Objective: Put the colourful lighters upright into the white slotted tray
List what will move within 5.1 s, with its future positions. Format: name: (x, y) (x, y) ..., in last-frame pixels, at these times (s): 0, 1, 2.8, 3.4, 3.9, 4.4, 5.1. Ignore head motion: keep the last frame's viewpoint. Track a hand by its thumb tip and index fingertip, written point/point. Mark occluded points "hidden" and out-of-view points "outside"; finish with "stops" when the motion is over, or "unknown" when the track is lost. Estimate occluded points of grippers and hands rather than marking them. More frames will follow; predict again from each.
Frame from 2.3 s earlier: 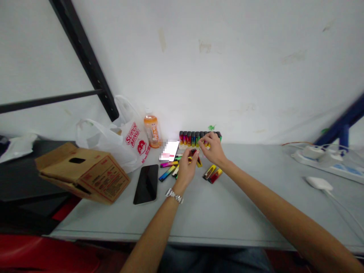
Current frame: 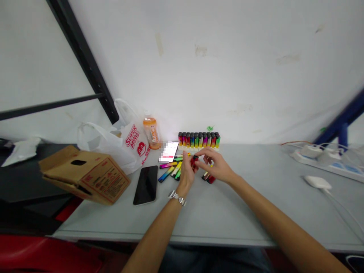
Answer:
red and yellow lighter: (194, 162) (180, 140) (184, 141) stops
dark gold lighter: hidden (183, 161) (200, 155) (207, 158) (206, 159) (201, 159) (179, 141)
right hand: (198, 161)/(195, 156) (182, 137)/(180, 137) (202, 148)/(200, 165) (203, 156)/(207, 167) (203, 156)/(206, 169) (199, 159)/(204, 166) (194, 161)/(196, 155)

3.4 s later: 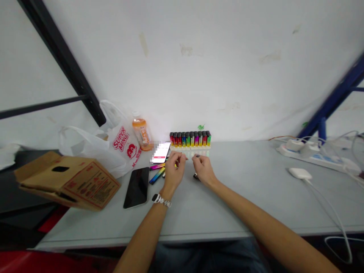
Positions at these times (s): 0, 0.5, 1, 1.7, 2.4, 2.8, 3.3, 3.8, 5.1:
dark gold lighter: (197, 157) (196, 157) (192, 158) (169, 141) (170, 141) stops
purple and yellow lighter: (158, 166) (158, 166) (158, 166) (158, 166) (158, 166) hidden hidden hidden (176, 165)
left hand: (184, 154)/(187, 161) (186, 156)/(187, 162) (188, 157)/(190, 158) (170, 140)/(171, 138) (169, 140)/(171, 140) (171, 139)/(173, 138) (166, 144)/(171, 139) (167, 155)/(169, 153) (199, 157)/(200, 153)
right hand: (192, 155)/(196, 166) (192, 155)/(195, 167) (189, 158)/(193, 165) (184, 161)/(186, 154) (185, 161)/(186, 165) (185, 161)/(186, 164) (182, 161)/(182, 163) (178, 162)/(176, 160) (200, 164)/(197, 158)

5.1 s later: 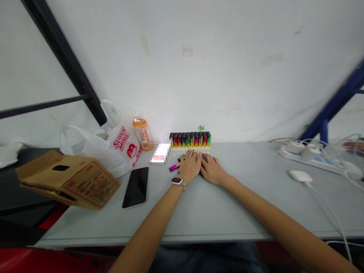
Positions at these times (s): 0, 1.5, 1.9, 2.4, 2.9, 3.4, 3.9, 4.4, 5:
red and yellow lighter: hidden hidden hidden hidden (209, 152) (210, 142) stops
left hand: (198, 158)/(199, 154) (178, 149)/(190, 160) (179, 149)/(190, 160) (182, 149)/(191, 160) (185, 149)/(193, 160) (189, 151)/(193, 162) (190, 152)/(193, 162) (191, 157)/(192, 159) (190, 155)/(191, 157)
right hand: (199, 165)/(196, 159) (201, 159)/(202, 168) (199, 159)/(202, 169) (198, 161)/(199, 168) (206, 153)/(206, 151) (210, 143)/(209, 142) (210, 141)/(208, 138) (209, 165)/(200, 160) (194, 164)/(194, 166)

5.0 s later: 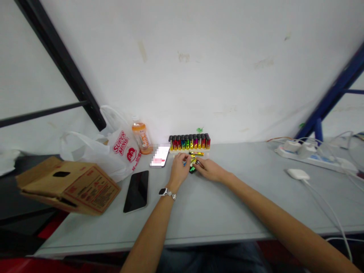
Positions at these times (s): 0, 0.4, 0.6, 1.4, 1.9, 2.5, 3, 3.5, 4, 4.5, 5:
silver and yellow lighter: (200, 164) (195, 164) (195, 162) (192, 162) (190, 160) (182, 157) (168, 146) (168, 147) (169, 146) (169, 145) (170, 143)
left hand: (190, 156)/(191, 159) (196, 157)/(195, 158) (200, 158)/(199, 159) (190, 152)/(194, 167) (189, 153)/(192, 166) (189, 154)/(188, 157) (171, 148)/(174, 145) (170, 146)/(172, 144) (168, 146)/(172, 142) (169, 151)/(171, 138) (171, 154)/(173, 148)
right hand: (194, 166)/(194, 168) (197, 151)/(193, 167) (202, 150)/(194, 165) (202, 152)/(197, 167) (201, 152)/(195, 169) (199, 152)/(194, 169) (195, 155)/(191, 171) (194, 156)/(190, 173) (194, 157)/(190, 173) (188, 168)/(183, 163) (187, 166)/(184, 162)

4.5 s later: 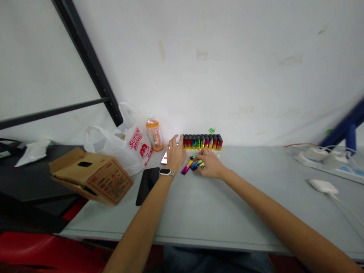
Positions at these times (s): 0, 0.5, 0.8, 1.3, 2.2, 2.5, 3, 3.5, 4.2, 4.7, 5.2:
blue and yellow lighter: (196, 165) (199, 163) (215, 152) (214, 164) (210, 166) (205, 159) (196, 147) (194, 144) stops
green and yellow lighter: (204, 169) (204, 169) (204, 169) (204, 169) (204, 169) (204, 169) (204, 169) (204, 169) (206, 165) (212, 163) (220, 165)
left hand: (181, 150)/(183, 136) (184, 153)/(186, 147) (188, 150)/(193, 151) (197, 152)/(200, 157) (200, 156)/(200, 158) (207, 158)/(202, 159) (198, 147)/(198, 145) (195, 143)/(198, 142) (196, 142)/(197, 143) (197, 149)/(200, 152) (203, 157)/(204, 162)
right hand: (199, 168)/(194, 162) (198, 165)/(195, 161) (209, 151)/(207, 152) (213, 155)/(212, 168) (212, 156)/(206, 167) (205, 159)/(207, 161) (206, 162)/(208, 156) (207, 162)/(206, 162) (209, 168)/(203, 164) (206, 166)/(205, 165) (218, 157)/(216, 169)

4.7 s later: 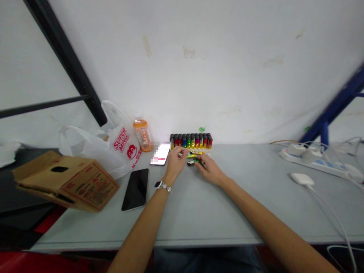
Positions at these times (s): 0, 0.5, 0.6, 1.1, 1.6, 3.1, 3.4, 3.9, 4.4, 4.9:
green and yellow lighter: (201, 162) (209, 165) (209, 166) (209, 166) (206, 163) (205, 142) stops
dark gold lighter: (192, 162) (192, 162) (192, 162) (192, 162) (192, 162) (192, 162) (200, 160) (198, 166) (205, 161) (209, 162)
left hand: (187, 149)/(189, 152) (192, 156)/(194, 161) (193, 157)/(194, 161) (194, 156)/(195, 161) (200, 156)/(199, 159) (202, 141)/(207, 141) (200, 143)/(206, 139) (182, 157)/(191, 153) (185, 158)/(188, 157) (194, 155)/(198, 155)
right hand: (195, 165)/(195, 164) (208, 156)/(206, 168) (208, 158)/(206, 169) (208, 156)/(205, 169) (206, 155)/(200, 166) (203, 162)/(201, 161) (206, 165)/(201, 161) (197, 169)/(197, 165) (203, 153)/(203, 165) (209, 153)/(207, 165)

